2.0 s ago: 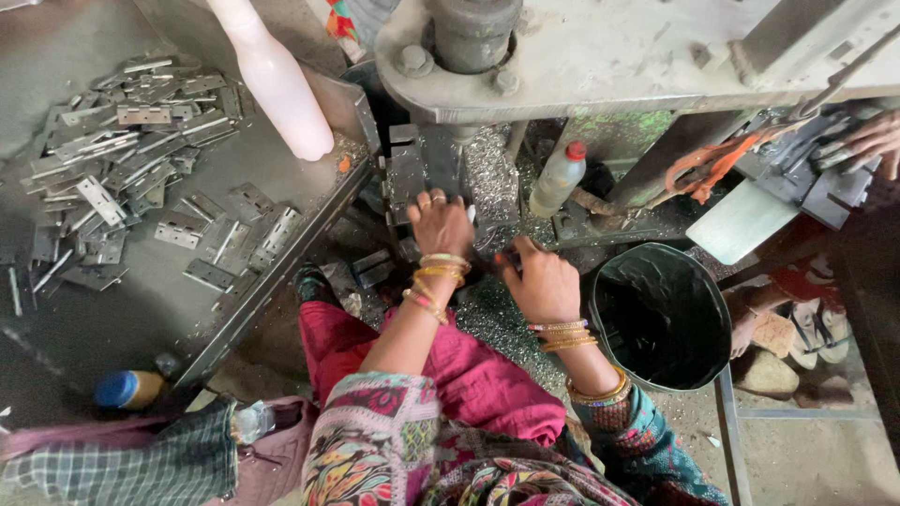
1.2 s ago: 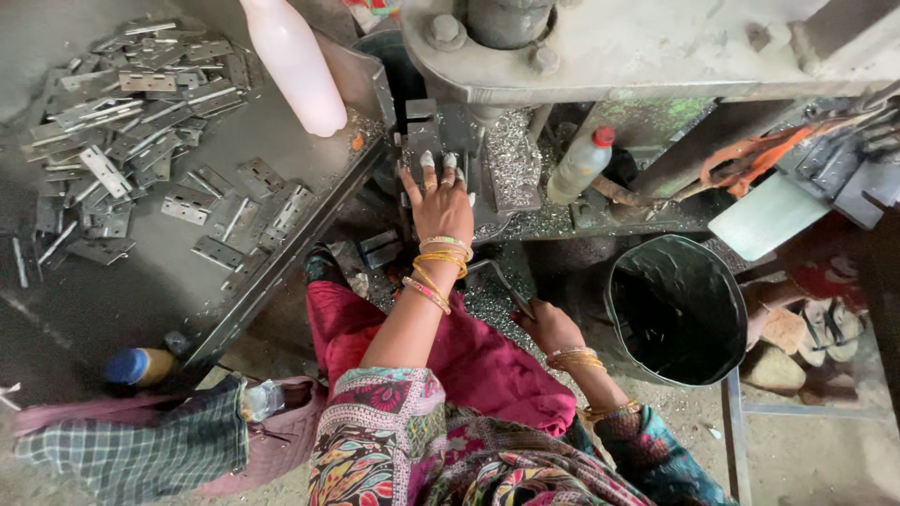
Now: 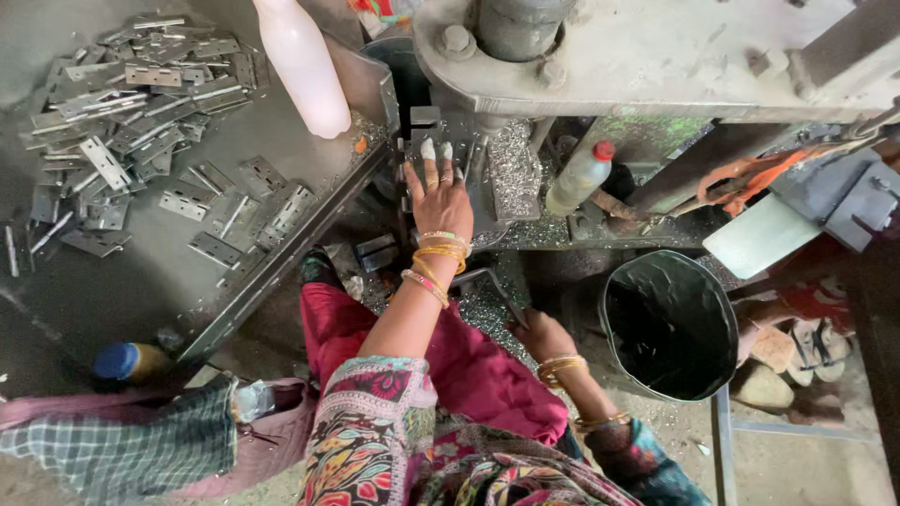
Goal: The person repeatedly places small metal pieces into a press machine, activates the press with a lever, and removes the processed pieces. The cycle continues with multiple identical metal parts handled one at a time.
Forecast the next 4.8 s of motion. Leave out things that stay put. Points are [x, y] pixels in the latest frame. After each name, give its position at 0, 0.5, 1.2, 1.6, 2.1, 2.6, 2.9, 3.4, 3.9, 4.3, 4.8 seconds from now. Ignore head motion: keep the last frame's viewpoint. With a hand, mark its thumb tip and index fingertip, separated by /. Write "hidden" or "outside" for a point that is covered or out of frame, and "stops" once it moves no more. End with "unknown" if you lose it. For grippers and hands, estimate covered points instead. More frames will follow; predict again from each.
bent metal press lever: [501, 291] [505, 289] [494, 265] [490, 266] [499, 269] [499, 268] [500, 292] [500, 295] [504, 297] [504, 303] [497, 267]
steel hinge: [287, 214] [287, 214] [281, 210] [248, 180] [461, 200] [455, 174] [453, 175] [453, 164] [455, 164] [458, 155] [463, 194]
left hand: [458, 189]/[455, 168] [435, 189]/[427, 168] [284, 213]/[258, 202] [254, 190]/[240, 181] [477, 223]/[468, 192] [472, 211]/[455, 189] [473, 208]/[453, 184] [460, 186]/[455, 168] [455, 186]/[454, 165] [457, 183]/[456, 167] [473, 226]/[468, 204]
right hand: [511, 323]/[527, 323] [525, 324]/[540, 304] [521, 267]/[536, 265] [512, 268]/[526, 264] [518, 269]/[531, 261] [511, 276]/[526, 261] [516, 326]/[528, 315] [509, 322]/[526, 321] [506, 322]/[520, 317] [502, 331]/[517, 325] [513, 264]/[527, 256]

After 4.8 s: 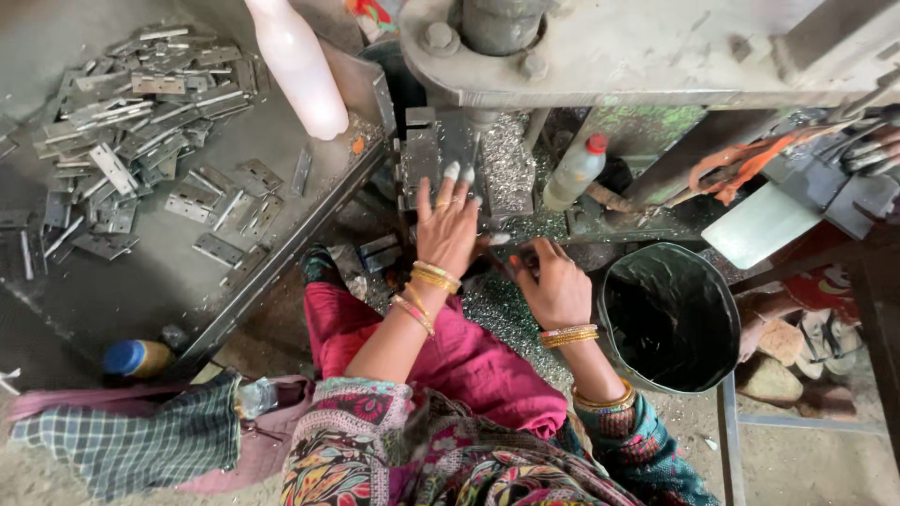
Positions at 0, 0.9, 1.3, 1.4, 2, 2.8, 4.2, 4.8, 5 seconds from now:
bent metal press lever: [499, 261] [498, 258] [502, 261] [499, 263] [503, 276] [499, 291] [505, 277] [502, 290] [501, 276]
steel hinge: [464, 190] [477, 210] [462, 195] [460, 189] [454, 165] [445, 147] hidden hidden hidden
steel hinge: [301, 170] [301, 170] [301, 170] [301, 170] [301, 170] [301, 170] [461, 181] [450, 165] [452, 150]
left hand: [475, 222]/[469, 200] [471, 215]/[457, 199] [476, 215]/[461, 205] [469, 217]/[459, 209] [459, 193]/[453, 175] [455, 183]/[452, 166] [476, 213]/[455, 193] [462, 192]/[455, 181] [462, 190]/[457, 172]
right hand: [515, 258]/[529, 249] [518, 263]/[531, 256] [515, 266]/[531, 259] [515, 268]/[531, 259] [523, 311]/[539, 301] [503, 324]/[519, 320] [520, 308]/[541, 296] [513, 315]/[531, 314] [511, 312]/[528, 315]

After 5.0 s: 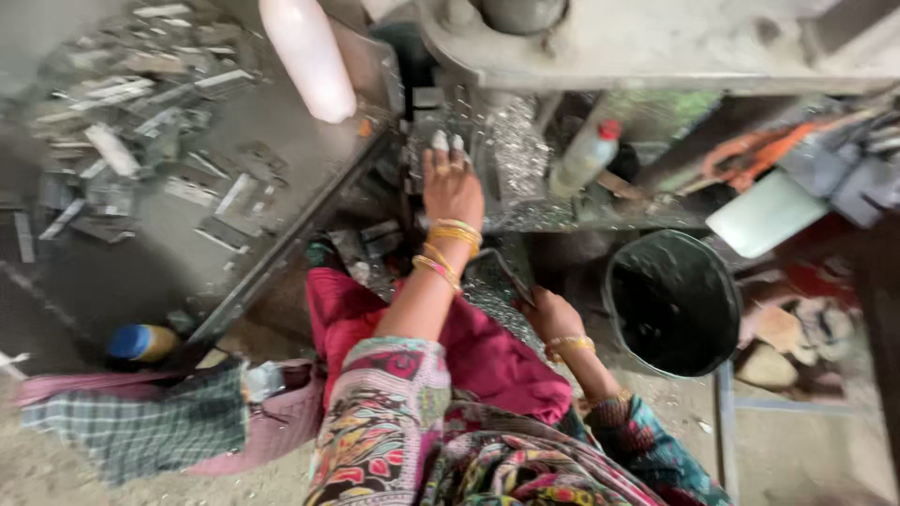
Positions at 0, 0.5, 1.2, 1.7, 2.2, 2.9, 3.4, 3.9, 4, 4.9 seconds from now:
bent metal press lever: [506, 271] [511, 278] [505, 260] [506, 262] [506, 281] stops
steel hinge: [460, 143] [461, 155] [474, 216] [470, 208] [461, 170] [460, 156] [451, 141] hidden hidden hidden
steel hinge: [263, 160] [263, 160] [263, 160] [263, 160] [263, 160] [263, 160] [263, 160] [263, 160] [271, 171] [428, 185]
left hand: [468, 184]/[462, 166] [466, 182]/[462, 166] [482, 226]/[482, 212] [477, 225]/[459, 211] [478, 193]/[466, 178] [464, 185]/[459, 167] [458, 181]/[454, 165] [403, 184]/[396, 166] [340, 179]/[312, 168] [439, 209]/[437, 204]
right hand: [517, 307]/[534, 310] [525, 311]/[543, 308] [524, 275]/[537, 257] [516, 279]/[536, 259] [520, 310]/[539, 315] [518, 313]/[535, 308] [521, 316]/[536, 312] [527, 324]/[541, 321] [527, 330]/[541, 327] [520, 322]/[536, 319]

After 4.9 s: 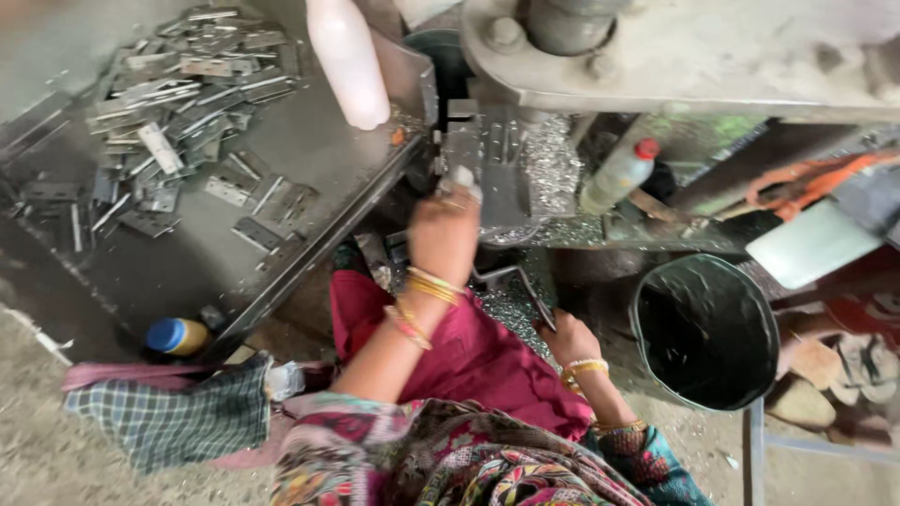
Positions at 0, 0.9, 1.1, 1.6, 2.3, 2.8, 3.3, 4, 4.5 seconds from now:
bent metal press lever: [529, 288] [529, 277] [529, 283] [523, 279] [530, 289] [526, 273] [534, 284] [529, 258] [531, 293]
steel hinge: [458, 183] [491, 166] [492, 151] [485, 149] [494, 141] [491, 128] [494, 142] [495, 187] [493, 169]
left hand: [467, 207]/[465, 202] [501, 194]/[491, 176] [503, 182]/[497, 166] [496, 189]/[490, 171] [501, 171]/[499, 152] [497, 171]/[496, 153] [501, 174]/[495, 153] [501, 209]/[494, 195] [501, 193]/[493, 172]
right hand: [540, 326]/[556, 324] [545, 317]/[564, 310] [538, 313]/[557, 311] [534, 312]/[551, 311] [539, 310]/[557, 309] [537, 312]/[554, 313] [545, 319]/[566, 305] [546, 269]/[566, 254] [536, 329]/[551, 326]

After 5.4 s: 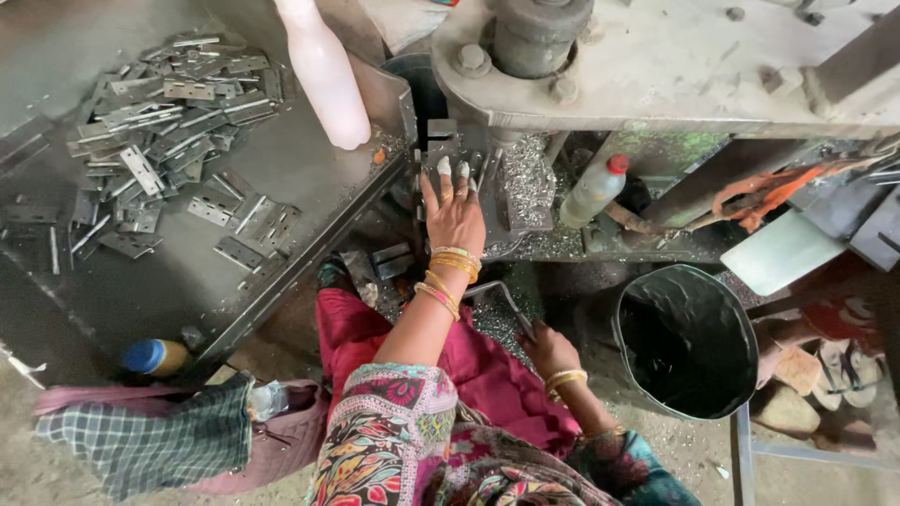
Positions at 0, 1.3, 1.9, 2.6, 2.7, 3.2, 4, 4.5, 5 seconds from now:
steel hinge: [278, 224] [260, 238] [298, 213] [463, 207] [463, 202] [455, 196] [454, 181] [457, 174] [459, 168]
steel hinge: [250, 216] [233, 229] [261, 225] [295, 220] stops
left hand: [467, 203]/[463, 181] [289, 238]/[254, 224] [329, 227]/[300, 208] [490, 239]/[474, 218] [482, 235]/[465, 214] [468, 218]/[462, 198] [459, 212]/[464, 190] [467, 203]/[464, 190] [466, 201]/[467, 177]
right hand: [517, 333]/[533, 331] [526, 346]/[532, 341] [527, 346]/[542, 342] [519, 326]/[538, 312] [519, 325]/[542, 314] [522, 338]/[535, 327] [514, 342]/[532, 339] stops

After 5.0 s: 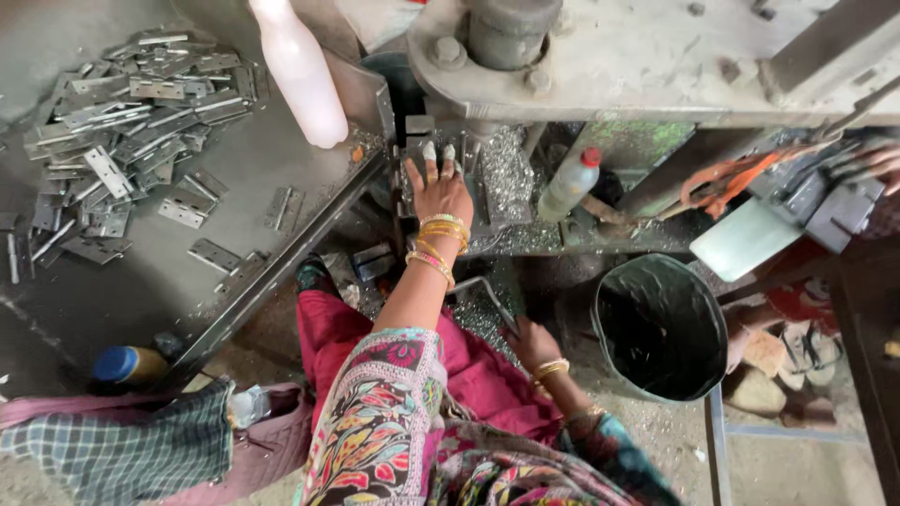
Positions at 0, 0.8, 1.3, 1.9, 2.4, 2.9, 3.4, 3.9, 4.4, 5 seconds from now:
bent metal press lever: [494, 298] [495, 280] [498, 289] [497, 282] [500, 298] [500, 290] stops
steel hinge: [451, 155] [464, 208] [455, 178] [453, 172] [452, 181] [451, 160] hidden hidden hidden hidden
steel hinge: [283, 209] [283, 209] [283, 209] [283, 209] [283, 209] [283, 209] [283, 209] [289, 199] [457, 199] [453, 175]
left hand: [458, 191]/[459, 169] [477, 218]/[473, 209] [464, 205]/[456, 194] [469, 208]/[456, 192] [459, 203]/[456, 195] [454, 191]/[454, 174] [399, 193]/[390, 171] [296, 209]/[282, 199] [467, 224]/[464, 216] [465, 209]/[457, 205]
right hand: [505, 327]/[521, 326] [518, 288]/[528, 267] [509, 314]/[527, 301] [502, 318]/[520, 319] [510, 329]/[527, 328] [514, 327]/[529, 320] [518, 336]/[529, 329] [513, 336]/[526, 332] [507, 325]/[525, 315] [515, 321]/[533, 317]

